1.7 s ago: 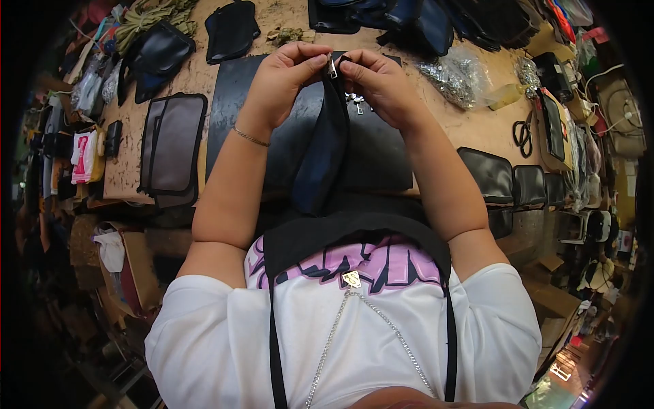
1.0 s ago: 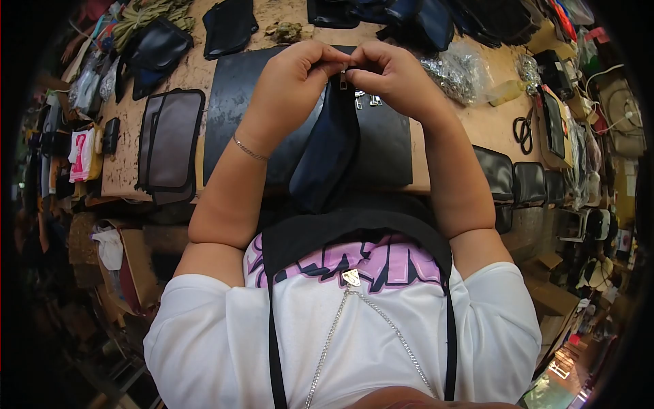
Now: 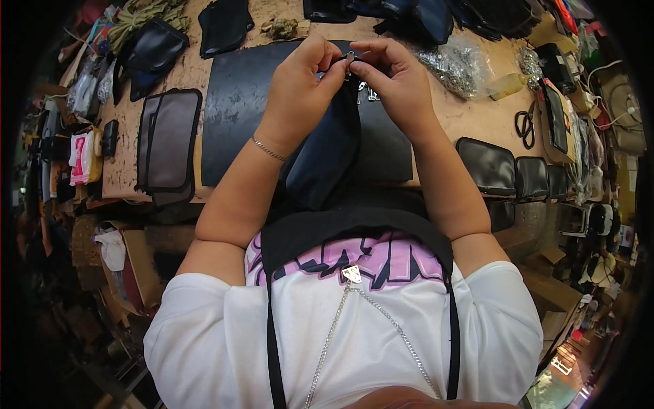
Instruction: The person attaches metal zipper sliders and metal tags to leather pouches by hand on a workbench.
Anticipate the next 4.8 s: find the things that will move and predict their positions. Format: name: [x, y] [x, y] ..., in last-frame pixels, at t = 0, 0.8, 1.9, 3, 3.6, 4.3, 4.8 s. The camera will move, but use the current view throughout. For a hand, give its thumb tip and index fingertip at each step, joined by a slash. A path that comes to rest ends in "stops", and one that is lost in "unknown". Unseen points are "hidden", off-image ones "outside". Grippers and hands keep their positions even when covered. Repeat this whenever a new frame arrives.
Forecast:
navy leather zip pouch: [326, 148] [327, 146] [323, 147] [323, 144] [319, 138] [512, 1] outside
metal zipper slider: [349, 61] [347, 67] [331, 85] [340, 81] [334, 82] hidden hidden
left hand: [342, 66]/[323, 68] [341, 65]/[317, 72] [331, 71]/[335, 65] [336, 71]/[327, 71] [312, 40]/[315, 46] [225, 33]/[207, 29] [237, 15]/[233, 8]
right hand: [353, 67]/[352, 49] [355, 68]/[349, 56] [333, 82]/[327, 65] [338, 86]/[354, 72] [342, 105]/[345, 107] outside [376, 45]/[375, 22]

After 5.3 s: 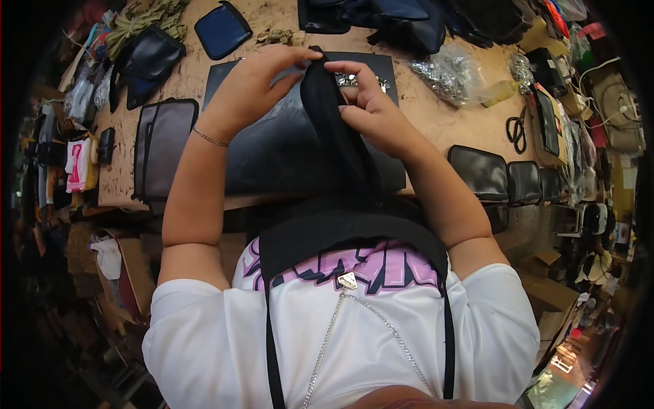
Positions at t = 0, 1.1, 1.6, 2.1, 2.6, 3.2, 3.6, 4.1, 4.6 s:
black leather zip pouch: [332, 123] [335, 126] [326, 123] [325, 132] [323, 129] [312, 126] [308, 128] [309, 132] [315, 147]
metal zipper slider: hidden hidden hidden hidden [383, 85] [353, 67] [326, 53] [329, 59] [337, 56]
left hand: [287, 77]/[308, 58] [312, 53]/[316, 44] [329, 58]/[320, 43] [319, 56]/[319, 44] [299, 53]/[304, 47] [302, 48]/[306, 44] [316, 51]/[320, 39] [326, 55]/[315, 33] [334, 60]/[325, 46]
right hand: [339, 111]/[327, 70] [335, 103]/[331, 72] [346, 53]/[348, 35] [382, 65]/[381, 56] [387, 85]/[387, 79] [359, 70]/[353, 61] [334, 47]/[331, 36] [338, 52]/[335, 41] [350, 60]/[343, 47]

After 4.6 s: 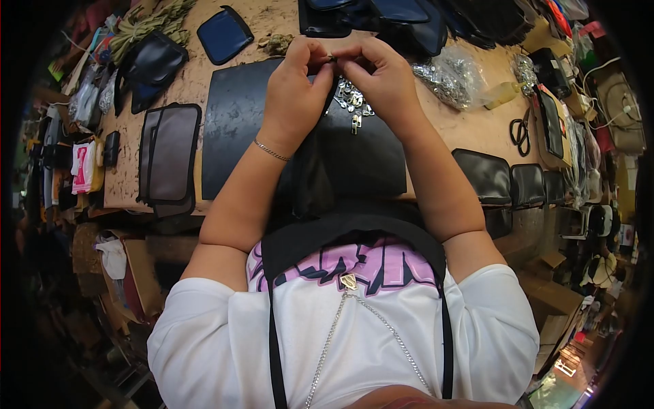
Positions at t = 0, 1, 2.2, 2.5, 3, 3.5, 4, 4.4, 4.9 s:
metal zipper slider: [334, 61] [337, 65] [340, 67] [339, 66] [333, 70] [330, 67] [335, 68] [339, 74] [346, 65]
left hand: [331, 66]/[322, 52] [333, 71]/[322, 65] [337, 70]/[326, 66] [330, 67]/[319, 66] [326, 62]/[330, 52] [320, 62]/[322, 49] [325, 64]/[327, 55] [333, 72]/[337, 62] [343, 68]/[339, 58]
right hand: [347, 65]/[340, 53] [347, 66]/[342, 60] [354, 67]/[348, 56] [345, 67]/[343, 62] [340, 78]/[330, 63] [347, 65]/[340, 58] [347, 71]/[353, 49] [343, 77]/[356, 60] [349, 72]/[363, 59]

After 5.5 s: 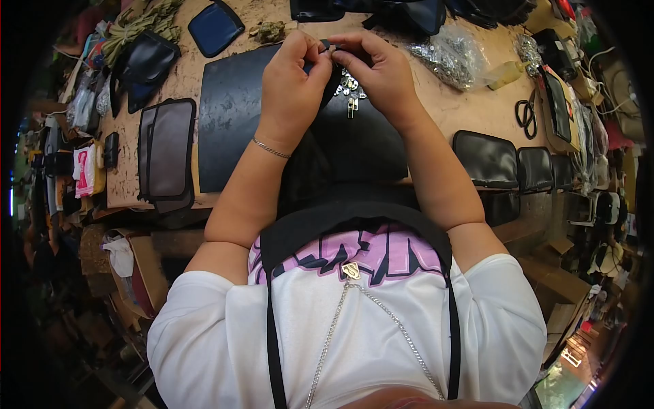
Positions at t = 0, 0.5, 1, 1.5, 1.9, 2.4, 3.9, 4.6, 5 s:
black leather zip pouch: [306, 149] [305, 152] [303, 150] [301, 153] [313, 144] [324, 117] hidden hidden hidden
blue leather pouch with black trim: [216, 28] [216, 28] [216, 28] [216, 28] [216, 28] [216, 28] [210, 25] [337, 114] [329, 135]
left hand: [326, 57]/[315, 59] [322, 57]/[310, 61] [325, 52]/[325, 46] [317, 61]/[317, 58] [305, 47]/[307, 46] [298, 39]/[300, 54] [237, 34]/[234, 30] [283, 67]/[296, 48] [281, 60]/[287, 47]
right hand: [336, 57]/[333, 41] [338, 61]/[333, 49] [330, 63]/[338, 44] [316, 75]/[313, 64] [307, 85]/[312, 64] [317, 78]/[324, 45] outside [334, 82]/[320, 40] [332, 100]/[332, 76]

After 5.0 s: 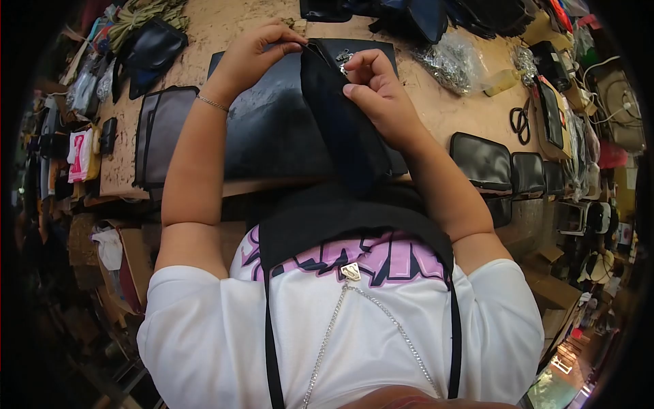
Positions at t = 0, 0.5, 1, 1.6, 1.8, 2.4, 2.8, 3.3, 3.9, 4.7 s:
blue leather pouch with black trim: [342, 121] [297, 116] [298, 121] [300, 120] [298, 121] [299, 120] [297, 119] [306, 116] [324, 124] [324, 126]
metal zipper slider: hidden hidden hidden hidden hidden hidden [395, 76] [372, 51] [359, 40] [360, 46]
left hand: [296, 51]/[303, 39] [280, 34]/[291, 40] [301, 35]/[310, 40] [301, 35]/[310, 41] [290, 34]/[297, 39] [283, 36]/[291, 40] [289, 38]/[293, 40] [316, 38]/[311, 32] [353, 46]/[352, 19] [352, 48]/[349, 31]
right hand: [344, 90]/[346, 67] [359, 64]/[364, 50] [420, 51]/[381, 45] [386, 109]/[404, 81] [383, 113]/[401, 85] [384, 110]/[401, 83] [399, 78]/[400, 73] [380, 52]/[379, 48] [366, 43]/[365, 38] [369, 51]/[363, 42]

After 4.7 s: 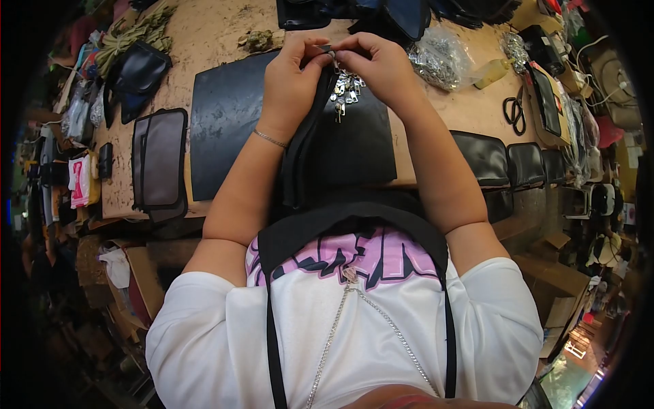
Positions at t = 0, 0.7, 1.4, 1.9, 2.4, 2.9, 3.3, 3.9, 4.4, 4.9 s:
blue leather pouch with black trim: [305, 141] [296, 139] [295, 147] [295, 146] [294, 147] [295, 147] [292, 147] [291, 146] [294, 144] [296, 144]
metal zipper slider: [333, 55] [318, 57] [311, 55] [320, 52] [317, 53] [319, 54] [321, 62] [320, 64] [323, 64] [322, 55]
left hand: [325, 58]/[321, 41] [302, 52]/[306, 39] [302, 52]/[307, 44] [307, 54]/[313, 46] [312, 59]/[301, 55] [314, 63]/[306, 62] [313, 60]/[318, 46] [314, 61]/[318, 48] [314, 61]/[320, 47] [316, 62]/[308, 53]
right hand: [343, 59]/[337, 50] [345, 53]/[332, 51] [318, 59]/[316, 52] [319, 61]/[331, 45] [322, 61]/[319, 46] [324, 62]/[319, 48] [330, 65]/[341, 50] [328, 65]/[340, 50] [329, 61]/[341, 46] [327, 61]/[320, 45]

